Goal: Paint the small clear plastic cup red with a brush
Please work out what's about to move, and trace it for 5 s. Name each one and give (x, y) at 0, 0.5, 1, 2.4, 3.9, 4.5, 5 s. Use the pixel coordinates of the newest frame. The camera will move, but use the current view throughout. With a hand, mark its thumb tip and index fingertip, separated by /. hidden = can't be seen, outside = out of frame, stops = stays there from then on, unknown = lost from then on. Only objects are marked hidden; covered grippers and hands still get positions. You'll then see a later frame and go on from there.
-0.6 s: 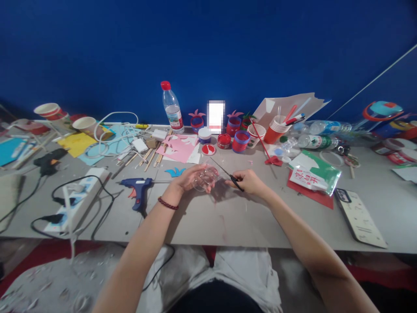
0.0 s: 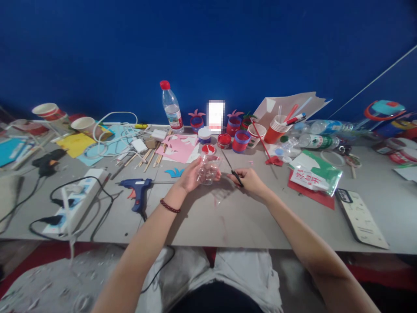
small clear plastic cup: (208, 170) (212, 169) (218, 173) (191, 157) (202, 158) stops
black-handled scissors: (233, 171) (235, 169) (242, 165) (237, 163) (249, 160) (243, 160) (236, 165)
left hand: (202, 155)/(219, 160) (205, 157)/(217, 159) (216, 166)/(219, 159) (184, 144)/(187, 147) (208, 158)/(204, 153) (206, 155)/(201, 149) (200, 151)/(197, 148)
right hand: (225, 175)/(238, 183) (226, 175)/(232, 178) (230, 174)/(234, 167) (230, 169)/(232, 176) (235, 167)/(242, 165) (237, 166)/(243, 164) (241, 172)/(238, 166)

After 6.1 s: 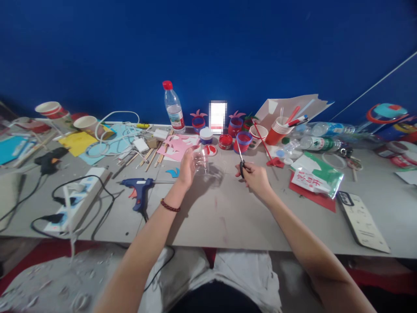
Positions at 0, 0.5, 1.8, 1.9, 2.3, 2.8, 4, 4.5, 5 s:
black-handled scissors: (241, 161) (241, 161) (235, 165) (234, 165) (235, 166) (235, 167) (240, 164) (237, 167) (238, 167)
left hand: (192, 147)/(198, 147) (194, 148)/(199, 149) (211, 161)/(197, 145) (211, 161)/(198, 146) (214, 164)/(199, 152) (213, 163)/(196, 149) (210, 161)/(197, 149) stops
right hand: (236, 167)/(235, 170) (236, 168)/(233, 167) (231, 171)/(232, 174) (232, 170)/(230, 173) (233, 170)/(231, 172) (231, 171)/(232, 174) (242, 170)/(245, 170) (244, 172)/(242, 169) (262, 133)/(263, 136)

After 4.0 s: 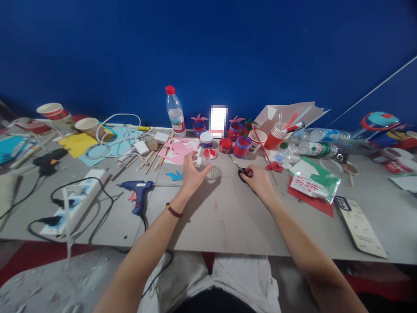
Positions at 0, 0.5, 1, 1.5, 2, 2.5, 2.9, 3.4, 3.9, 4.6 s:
red paintbrush: (265, 151) (265, 151) (265, 151) (265, 151) (265, 145) (266, 117) (259, 123) (251, 123) (257, 122) (245, 129)
right hand: (242, 174)/(245, 174) (243, 175)/(242, 173) (261, 137)/(263, 140) (256, 147)/(262, 142) (260, 142)/(263, 142) (266, 115)/(263, 117) (252, 118)/(252, 118) (245, 121)/(242, 123) (247, 122)/(247, 126) (240, 129)/(237, 134)

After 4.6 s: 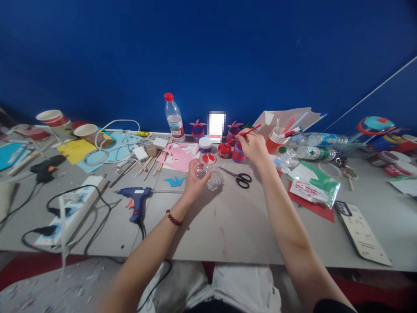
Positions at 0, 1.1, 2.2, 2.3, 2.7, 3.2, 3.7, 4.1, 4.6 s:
red paintbrush: (243, 135) (246, 135) (247, 134) (247, 135) (245, 135) (247, 134) (247, 134) (271, 130) (268, 159)
right hand: (238, 135)/(236, 139) (239, 134)/(237, 139) (241, 131)/(238, 137) (240, 132)/(238, 137) (237, 134)/(234, 141) (240, 132)/(237, 137) (239, 133)/(238, 139) (263, 119)/(262, 128) (260, 152)/(257, 154)

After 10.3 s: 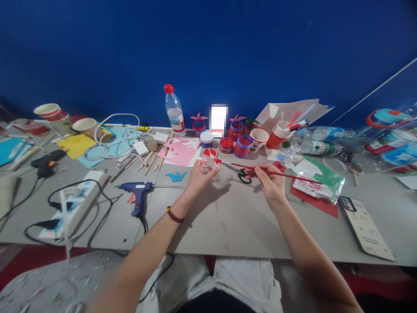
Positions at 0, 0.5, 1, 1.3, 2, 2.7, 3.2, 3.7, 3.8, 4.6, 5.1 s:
left hand: (222, 167)/(208, 165) (222, 167)/(208, 165) (222, 166)/(208, 166) (218, 164)/(206, 163) (222, 166)/(209, 165) (214, 162)/(211, 162) (221, 168)/(214, 166) stops

